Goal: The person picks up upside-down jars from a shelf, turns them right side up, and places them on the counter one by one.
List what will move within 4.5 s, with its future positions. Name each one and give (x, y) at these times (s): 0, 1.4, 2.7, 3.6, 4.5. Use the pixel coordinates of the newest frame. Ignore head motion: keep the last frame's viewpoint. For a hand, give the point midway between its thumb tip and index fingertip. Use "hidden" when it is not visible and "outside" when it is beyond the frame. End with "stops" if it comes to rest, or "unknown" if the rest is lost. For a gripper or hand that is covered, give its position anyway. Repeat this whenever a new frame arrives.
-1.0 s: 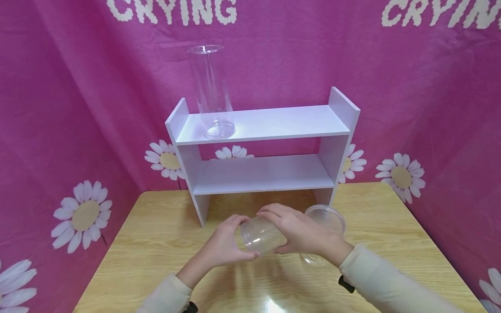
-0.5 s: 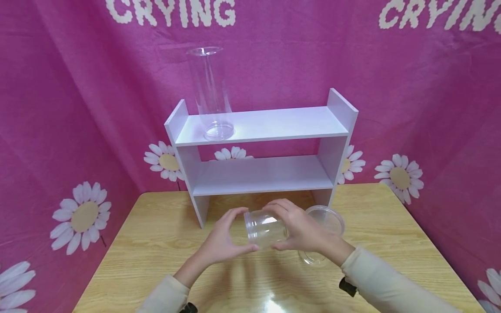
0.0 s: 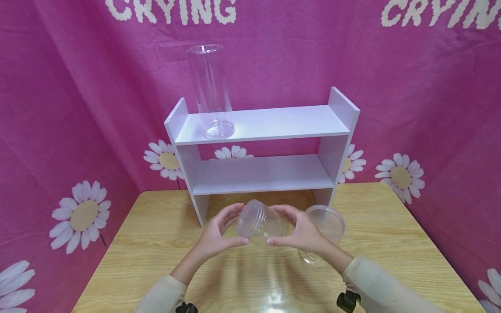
short small clear plastic jar: (261, 223) (259, 241) (272, 246) stops
left hand: (250, 219) (257, 236) (189, 181) (189, 171) (190, 172)
right hand: (270, 221) (266, 238) (276, 243) stops

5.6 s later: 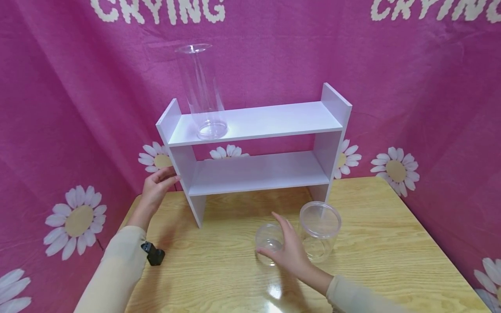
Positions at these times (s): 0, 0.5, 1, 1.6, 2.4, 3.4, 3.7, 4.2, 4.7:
tall narrow clear plastic jar: (204, 92) (204, 92) (204, 92) (204, 92) (204, 92) (204, 92) (201, 94) (216, 105) (236, 139)
right hand: (267, 227) (258, 189) (245, 147) (231, 114) (218, 63) (199, 54) (195, 53) (211, 62) (236, 102)

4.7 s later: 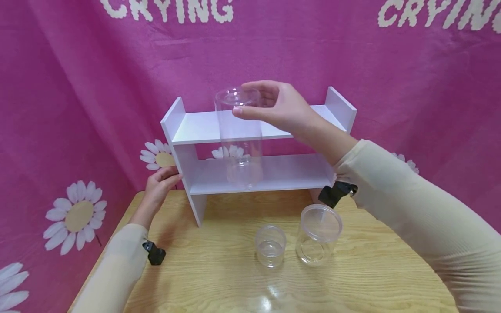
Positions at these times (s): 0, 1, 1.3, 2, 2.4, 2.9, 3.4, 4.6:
tall narrow clear plastic jar: (240, 139) (277, 189) (279, 198) (279, 203) (277, 203) (275, 204) (271, 202) (267, 201)
left hand: (189, 170) (188, 171) (188, 171) (185, 185) (197, 194) (218, 199) (238, 207) (252, 216)
right hand: (243, 102) (281, 157) (284, 165) (287, 171) (289, 172) (289, 172) (290, 170) (293, 174)

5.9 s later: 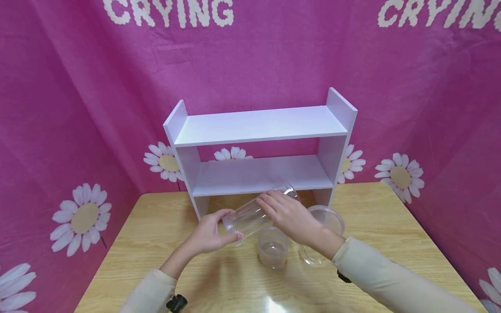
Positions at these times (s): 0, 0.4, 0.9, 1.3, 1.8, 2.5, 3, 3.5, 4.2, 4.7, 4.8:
tall narrow clear plastic jar: (260, 211) (263, 209) (260, 211) (250, 218) (245, 225) (246, 231) (239, 233) (236, 234) (233, 237) stops
left hand: (242, 220) (241, 212) (233, 206) (232, 205) (231, 202) (235, 207) (234, 209) (233, 212) stops
right hand: (268, 205) (271, 206) (270, 209) (263, 219) (258, 226) (259, 232) (277, 221) (305, 204) (335, 185) (341, 172) (342, 170)

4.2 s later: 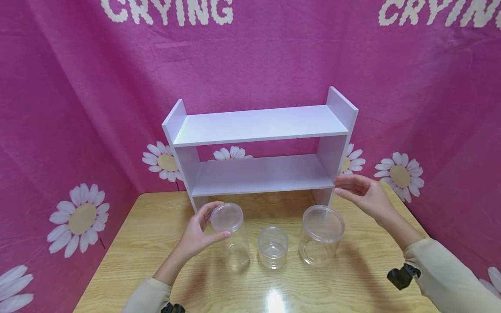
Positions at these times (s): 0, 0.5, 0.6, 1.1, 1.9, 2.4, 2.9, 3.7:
right hand: (335, 185) (341, 172) (342, 170) (341, 164) stops

